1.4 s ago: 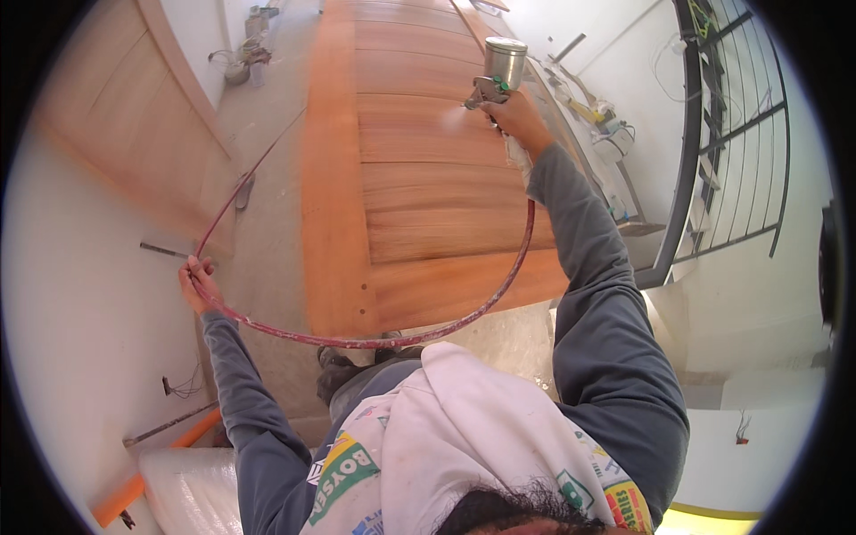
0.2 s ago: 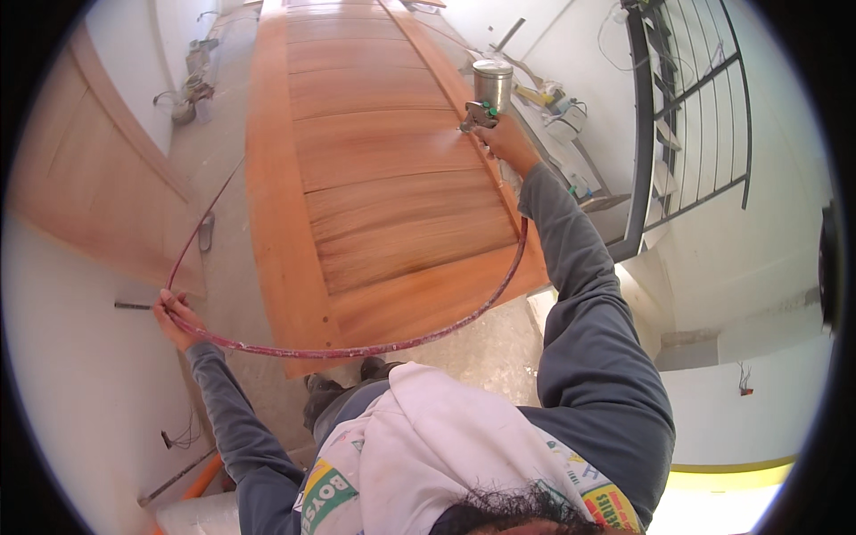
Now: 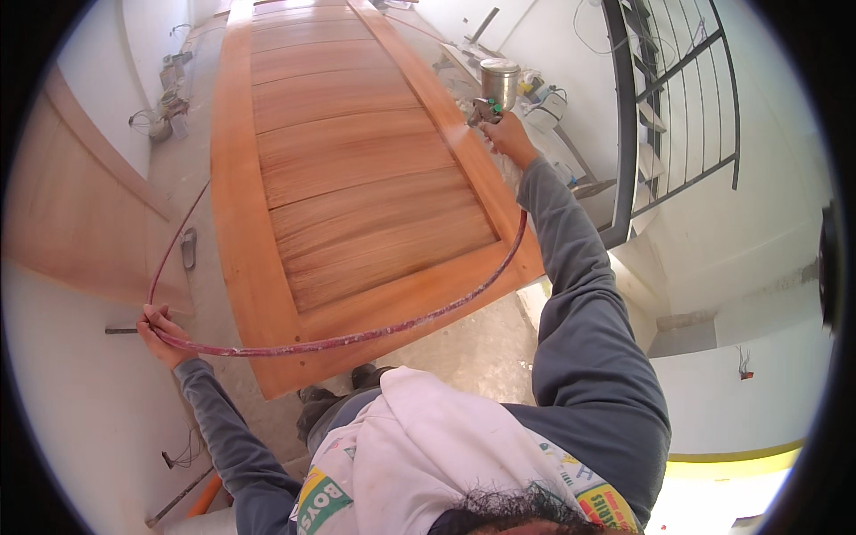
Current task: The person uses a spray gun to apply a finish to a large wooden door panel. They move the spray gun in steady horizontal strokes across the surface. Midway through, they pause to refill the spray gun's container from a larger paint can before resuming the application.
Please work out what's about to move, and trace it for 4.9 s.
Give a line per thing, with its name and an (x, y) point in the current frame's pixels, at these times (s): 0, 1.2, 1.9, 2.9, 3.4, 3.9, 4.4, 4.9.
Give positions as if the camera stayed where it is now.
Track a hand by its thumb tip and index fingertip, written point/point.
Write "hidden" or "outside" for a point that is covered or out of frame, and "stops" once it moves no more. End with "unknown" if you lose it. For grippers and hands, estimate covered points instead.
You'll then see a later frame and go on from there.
metal spray gun with cup: (492, 104) (303, 125) (302, 146) (536, 132) (406, 137) (215, 186) (381, 156) (523, 142)
red air hose: (354, 338) (328, 431) (316, 439) (338, 341) (257, 409) (209, 459) (227, 412) (283, 355)
round metal cup lid: (499, 66) (302, 67) (297, 80) (541, 92) (421, 78) (215, 117) (399, 89) (539, 100)
left hand: (148, 307)/(154, 308) (131, 347)/(139, 345) (127, 336)/(136, 336) (154, 276)/(158, 284) (97, 300)/(105, 306) (76, 303)/(85, 307) (92, 287)/(99, 293) (125, 267)/(128, 277)
right hand: (481, 124)/(484, 120) (294, 150)/(303, 148) (297, 176)/(307, 172) (520, 150)/(529, 142) (390, 163)/(399, 157) (211, 217)/(226, 213) (364, 184)/(379, 179) (505, 159)/(512, 154)

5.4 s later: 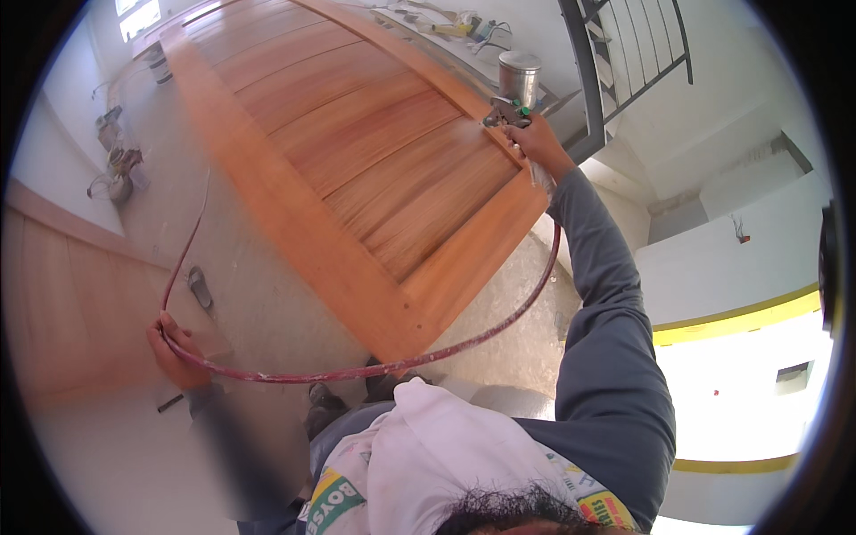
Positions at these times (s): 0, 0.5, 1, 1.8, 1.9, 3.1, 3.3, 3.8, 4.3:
metal spray gun with cup: (510, 107) (395, 181) (459, 169) (563, 100) (559, 101) (422, 241) (461, 209) (496, 160) (511, 156)
red air hose: (381, 369) (347, 467) (361, 440) (432, 299) (430, 307) (367, 480) (362, 448) (365, 373) (337, 348)
round metal cup lid: (519, 60) (394, 97) (468, 94) (569, 65) (564, 66) (421, 149) (465, 135) (506, 110) (522, 113)
left hand: (163, 316)/(169, 322) (130, 358)/(139, 359) (145, 353)/(153, 356) (233, 295)/(234, 307) (228, 295)/(230, 306) (135, 350)/(144, 353) (148, 347)/(156, 352) (196, 347)/(198, 352) (192, 334)/(193, 338)
right hand: (505, 127)/(507, 123) (396, 218)/(402, 208) (453, 201)/(456, 189) (550, 115)/(553, 109) (551, 119)/(553, 112) (429, 279)/(433, 265) (459, 245)/(461, 234) (488, 183)/(492, 175) (500, 174)/(508, 164)

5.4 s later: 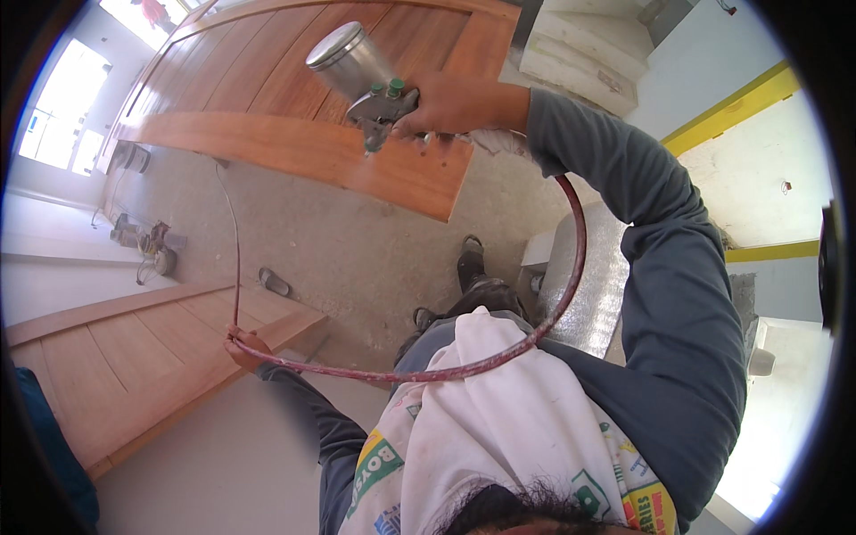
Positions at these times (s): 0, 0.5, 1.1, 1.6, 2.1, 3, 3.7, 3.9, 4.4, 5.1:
metal spray gun with cup: (374, 100) outside outside outside (419, 91) outside outside (501, 9) (458, 123) (521, 18)
red air hose: (435, 376) (451, 257) (451, 153) (474, 249) (465, 354) (478, 196) (484, 214) (483, 268) (470, 373) (490, 267)
round metal cup lid: (334, 44) outside outside outside (383, 25) outside outside outside (424, 51) outside
left hand: (229, 324)/(236, 331) (253, 278)/(259, 290) (273, 212)/(273, 228) (252, 258)/(257, 271) (236, 308)/(243, 318) (291, 250)/(290, 264) (286, 232)/(285, 246) (269, 259)/(269, 272) (241, 298)/(245, 308) (278, 275)/(277, 287)
right hand: (398, 129)/(402, 126) (460, 13)/(460, 14) outside (479, 10)/(481, 10) (443, 121)/(443, 114) outside (517, 1)/(517, 1) (508, 31)/(509, 31) (480, 156)/(481, 151) (527, 38)/(526, 36)

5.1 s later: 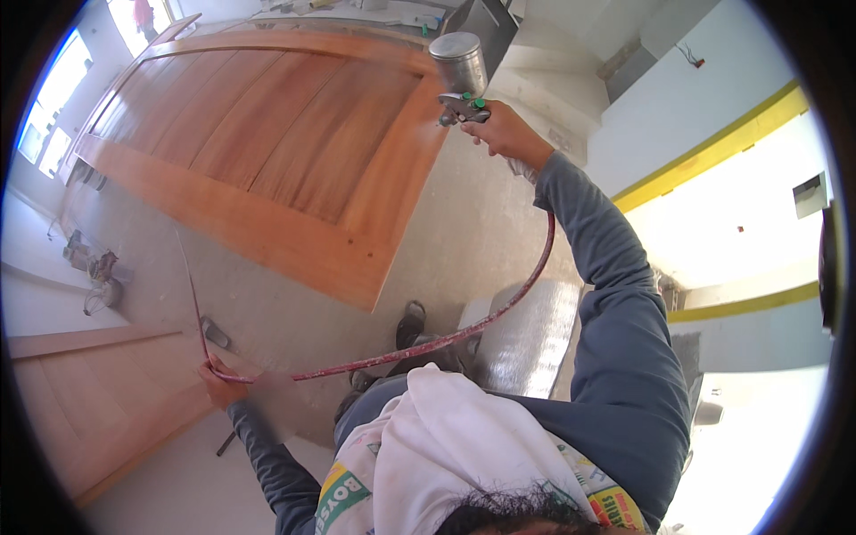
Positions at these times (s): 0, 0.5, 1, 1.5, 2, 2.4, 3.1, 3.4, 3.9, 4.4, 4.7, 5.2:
metal spray gun with cup: (463, 100) (493, 35) (485, 91) (443, 259) (485, 179) (497, 82) (556, 95) (557, 87) (554, 131) (539, 99) (526, 173) (393, 348)
red air hose: (415, 352) (415, 254) (418, 336) (425, 436) (426, 401) (421, 311) (379, 299) (374, 272) (428, 347) (381, 286) (347, 378) (313, 395)
round metal cup lid: (455, 45) (490, 1) (483, 42) (426, 173) (481, 110) (502, 41) (577, 75) (582, 70) (577, 100) (559, 74) (550, 129) (405, 277)
left hand: (212, 354)/(212, 363) (244, 306)/(240, 319) (212, 322)/(211, 332) (194, 348)/(195, 355) (215, 358)/(213, 363) (233, 340)/(228, 351) (219, 317)/(208, 325) (223, 307)/(210, 315) (230, 298)/(217, 307) (216, 293)/(205, 304) (209, 306)/(201, 312) (209, 356)/(204, 360)
right hand: (464, 126)/(465, 121) (488, 53)/(490, 50) (488, 113)/(490, 114) (458, 300)/(466, 290) (487, 211)/(487, 202) (494, 103)/(494, 99) (543, 104)/(547, 98) (544, 98)/(549, 91) (551, 148)/(545, 143) (527, 109)/(527, 104) (521, 197)/(518, 190) (406, 390)/(401, 353)

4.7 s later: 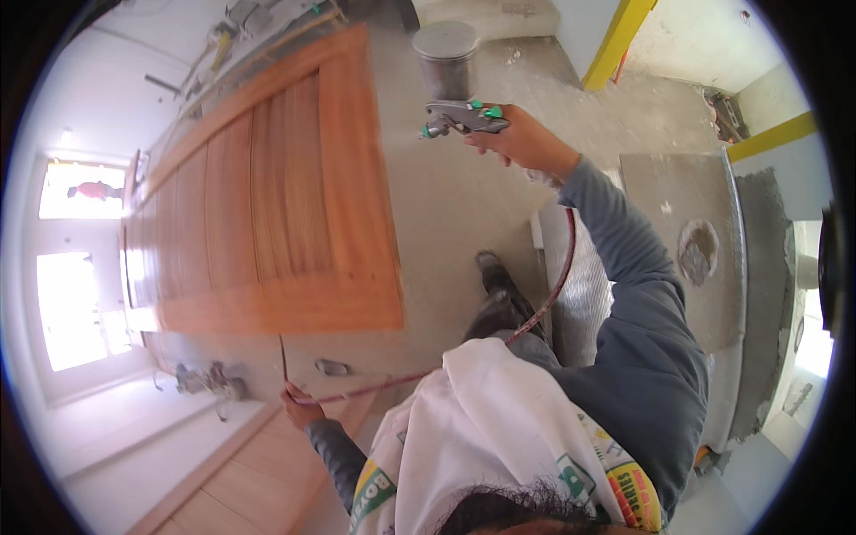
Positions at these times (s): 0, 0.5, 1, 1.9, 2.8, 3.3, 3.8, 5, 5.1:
metal spray gun with cup: (457, 108) (411, 386) (227, 415) (125, 371) (96, 341) (96, 330) (91, 328) (90, 232) (95, 217)
red air hose: (435, 372) (416, 398) (309, 430) (172, 417) (135, 400) (175, 388) (205, 331) (154, 247) (151, 240)
round metal cup lid: (445, 40) (375, 336) (194, 397) (111, 367) (82, 332) (85, 326) (80, 330) (84, 224) (89, 209)
left hand: (291, 385)/(291, 390) (320, 411)/(320, 415) (214, 450)/(219, 446) (139, 414)/(141, 407) (96, 391)/(97, 389) (148, 368)/(145, 364) (192, 370)/(192, 367) (154, 251)/(155, 249) (147, 240)/(148, 237)
right hand: (469, 140)/(464, 131) (439, 417)/(423, 385) (246, 425)/(227, 412) (131, 374)/(125, 370) (102, 349)/(103, 343) (101, 337)/(103, 330) (94, 331)/(95, 325) (94, 239)/(92, 232) (97, 226)/(95, 218)

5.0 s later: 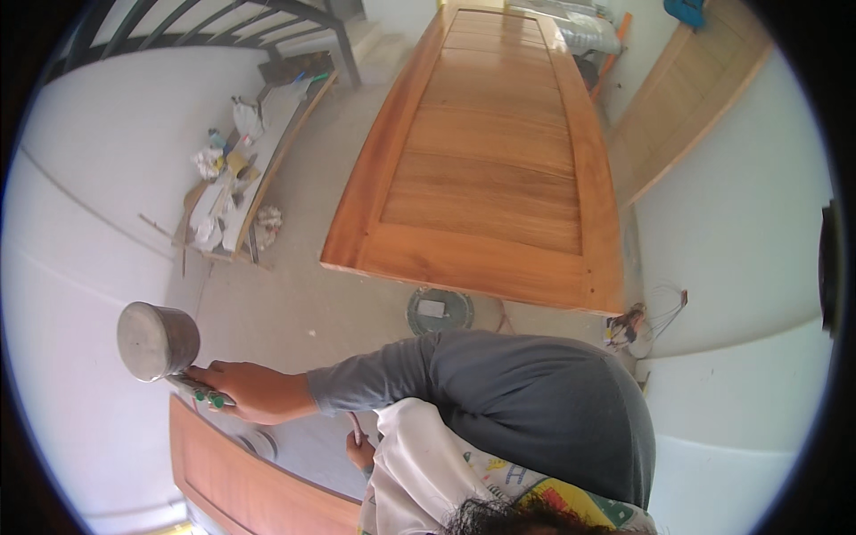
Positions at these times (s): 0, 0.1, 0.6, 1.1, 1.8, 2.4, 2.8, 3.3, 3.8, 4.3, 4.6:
metal spray gun with cup: (185, 377) (178, 330) (165, 257) (168, 251) (178, 242) (172, 241) (173, 239) (186, 227) (202, 227) (194, 208) (194, 208)
red air hose: (356, 425) (343, 406) (218, 340) (200, 297) (186, 285) (176, 276) (172, 266) (174, 255) (212, 212) (213, 197) (215, 198)
round metal cup lid: (140, 341) (143, 296) (157, 227) (157, 236) (168, 214) (144, 222) (159, 243) (178, 234) (190, 237) (182, 216) (182, 216)
crumpled white cloth: (209, 163) (209, 163) (209, 163) (209, 163) (209, 163) (209, 163) (209, 163) (209, 163) (212, 158) (218, 175) (222, 179)
left hand: (364, 429)/(360, 427) (334, 420)/(330, 417) (203, 315)/(190, 295) (189, 272)/(182, 270) (182, 252)/(175, 244) (172, 252)/(167, 248) (172, 248)/(167, 243) (185, 233)/(182, 233) (203, 223)/(204, 226) (196, 202)/(198, 205) (197, 202)/(199, 205)
right hand: (217, 399)/(193, 370) (199, 367)/(180, 337) (170, 279)/(166, 253) (169, 267)/(168, 251) (169, 225)/(170, 213) (145, 223)/(146, 222) (152, 250)/(164, 242) (167, 214)/(177, 213) (212, 154)/(217, 149) (220, 177)/(223, 178) (223, 165)/(226, 164)

